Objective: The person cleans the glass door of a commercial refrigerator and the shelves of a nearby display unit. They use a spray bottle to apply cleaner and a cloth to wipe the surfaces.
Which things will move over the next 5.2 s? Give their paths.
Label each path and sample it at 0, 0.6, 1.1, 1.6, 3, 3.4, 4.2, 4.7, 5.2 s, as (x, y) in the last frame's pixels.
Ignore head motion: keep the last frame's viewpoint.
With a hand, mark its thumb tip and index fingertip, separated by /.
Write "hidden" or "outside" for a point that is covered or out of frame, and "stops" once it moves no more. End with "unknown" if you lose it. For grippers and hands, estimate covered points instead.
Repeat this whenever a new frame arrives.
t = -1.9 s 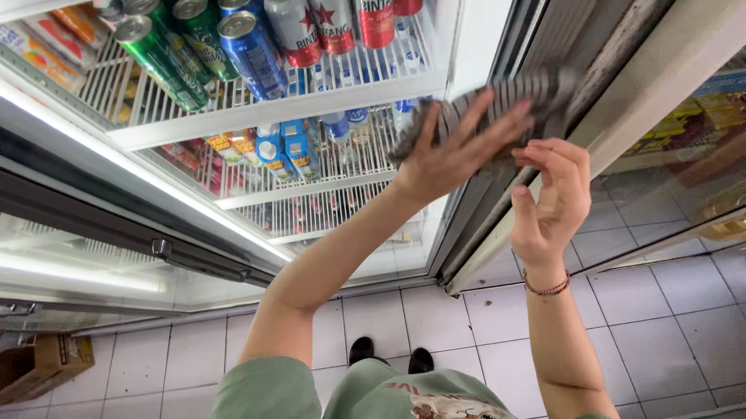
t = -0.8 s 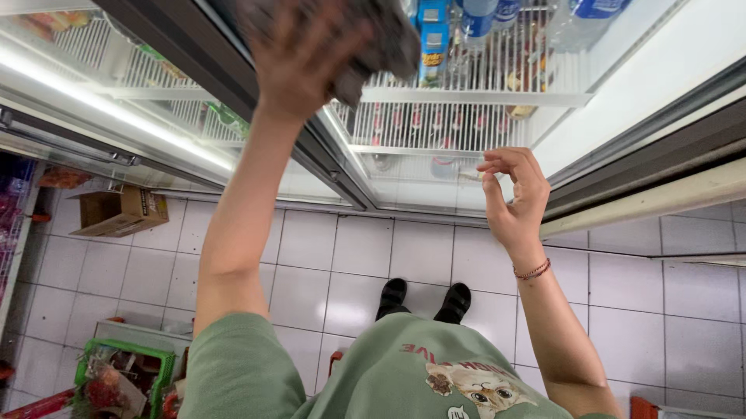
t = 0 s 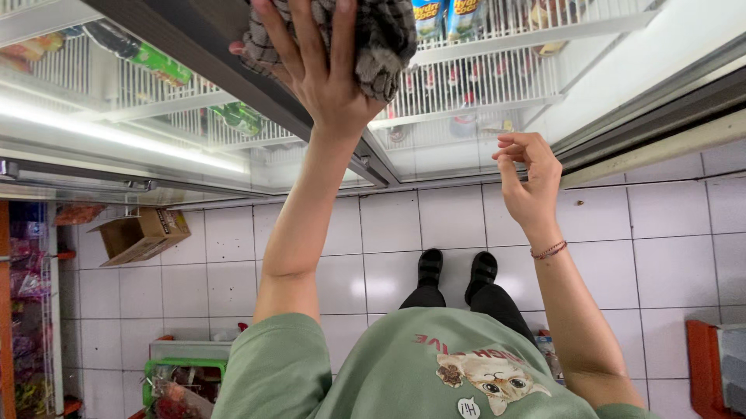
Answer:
gray checkered cloth: (344, 41) (413, 164) (497, 144) (551, 112) (487, 173) (501, 133) (434, 160) (385, 160) (417, 184)
left hand: (402, 72)/(360, 9) (423, 167)/(426, 154) (483, 146)/(501, 138) (517, 129)/(540, 120) (487, 183)/(503, 175) (494, 142)/(509, 136) (426, 166)/(439, 164) (391, 165)/(393, 154) (420, 189)/(433, 182)
right hand: (505, 155)/(501, 143) (498, 155)/(502, 148) (530, 165)/(545, 160) (544, 164)/(562, 156) (529, 200)/(540, 191) (502, 192)/(507, 182) (462, 192)/(461, 185) (442, 197)/(440, 190) (463, 201)/(462, 194)

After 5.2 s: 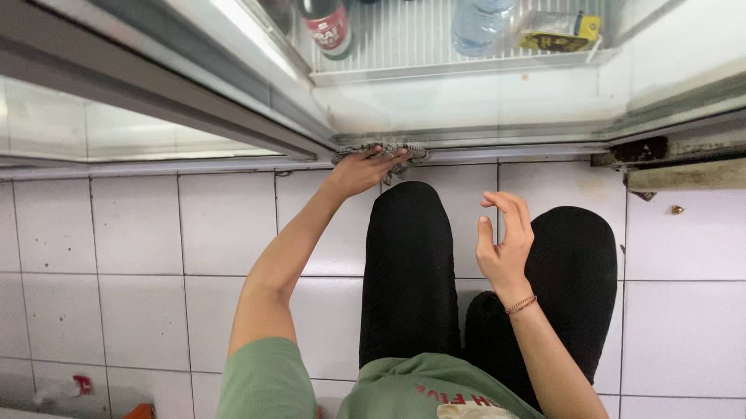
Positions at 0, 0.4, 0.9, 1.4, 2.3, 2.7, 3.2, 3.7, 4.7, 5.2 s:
gray checkered cloth: (380, 158) (638, 90) (547, 178) outside hidden hidden hidden hidden hidden hidden
left hand: (384, 168)/(412, 155) (600, 121)/(634, 101) (530, 197)/(546, 198) outside unknown
right hand: (485, 215)/(486, 194) (578, 200)/(586, 182) (672, 256)/(691, 238) outside unknown

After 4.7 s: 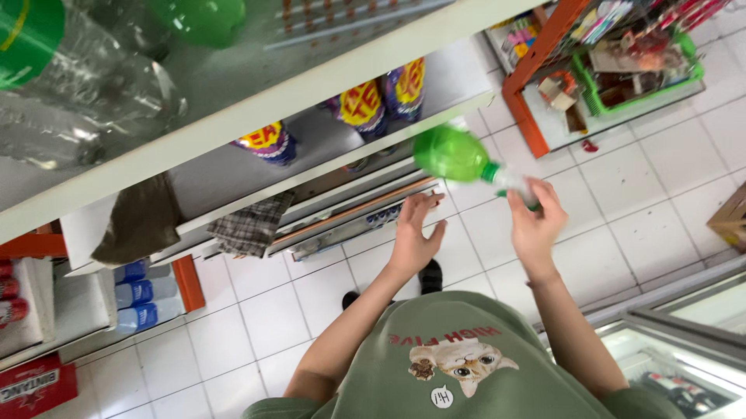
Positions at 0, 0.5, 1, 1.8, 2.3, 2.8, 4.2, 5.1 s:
green spray bottle: (466, 161) (479, 237) (583, 100) (297, 124) outside outside (340, 247) (437, 207)
left hand: (445, 224)/(444, 200) (500, 223)/(483, 206) outside unknown
right hand: (510, 192)/(519, 181) (541, 220)/(571, 130) (476, 207)/(484, 79) (340, 212)/outside (82, 330)/outside outside (324, 272)/(342, 218) (413, 246)/(435, 178)

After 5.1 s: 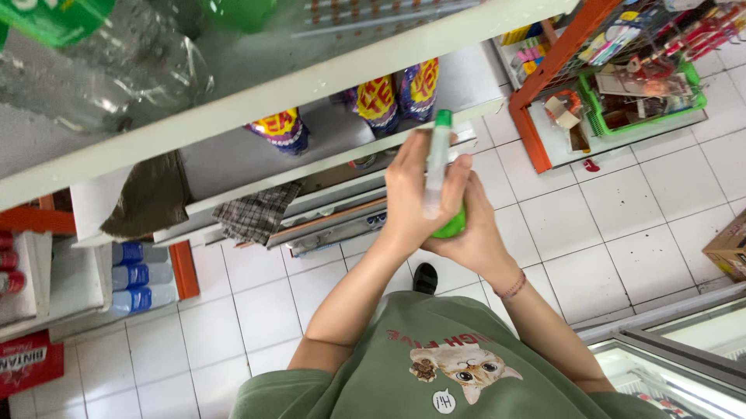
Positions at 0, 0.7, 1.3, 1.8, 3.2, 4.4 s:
green spray bottle: (443, 200) (379, 226) (189, 302) (89, 348) (449, 157) (382, 171)
left hand: (464, 159)/(450, 135) (424, 201)/(405, 191) (250, 244)/(238, 245) (153, 287)/(148, 288) (428, 207)/(418, 188) (166, 239)/(186, 234)
right hand: (416, 238)/(441, 175) (392, 264)/(408, 218) (281, 312)/(270, 266) (212, 341)/(188, 296) (463, 235)/(481, 199) (284, 263)/(272, 243)

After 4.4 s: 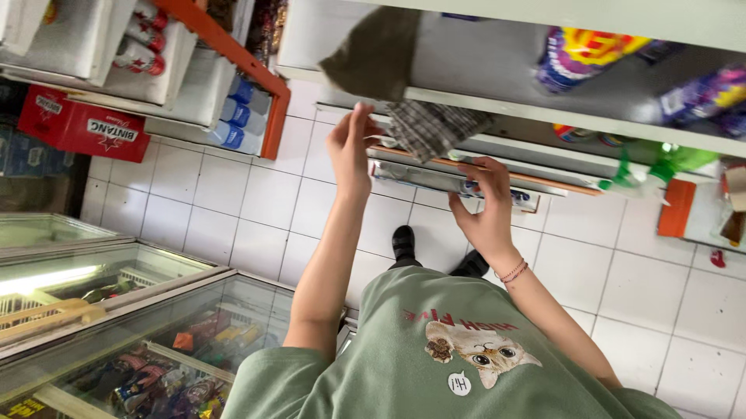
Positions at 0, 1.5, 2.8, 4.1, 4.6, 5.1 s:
olive green cloth: (373, 55) (157, 0) hidden hidden hidden outside
left hand: (364, 110)/(376, 114) (183, 34)/outside unknown
right hand: (453, 195)/(461, 171) (355, 73)/(357, 21) unknown

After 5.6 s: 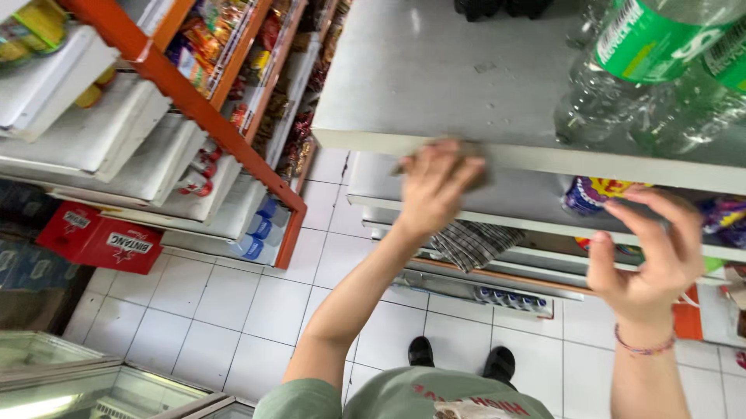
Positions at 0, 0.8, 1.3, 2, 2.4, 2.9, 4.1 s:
olive green cloth: (446, 165) (567, 166) outside outside (715, 262) (678, 255) (456, 222)
left hand: (446, 174)/(475, 156) (560, 185)/(622, 177) outside outside (719, 285)/outside (680, 265)/(737, 269) (463, 232)/(480, 227)
right hand: (604, 226)/(613, 213) (700, 267)/(708, 255) outside outside outside outside (574, 266)/(569, 257)

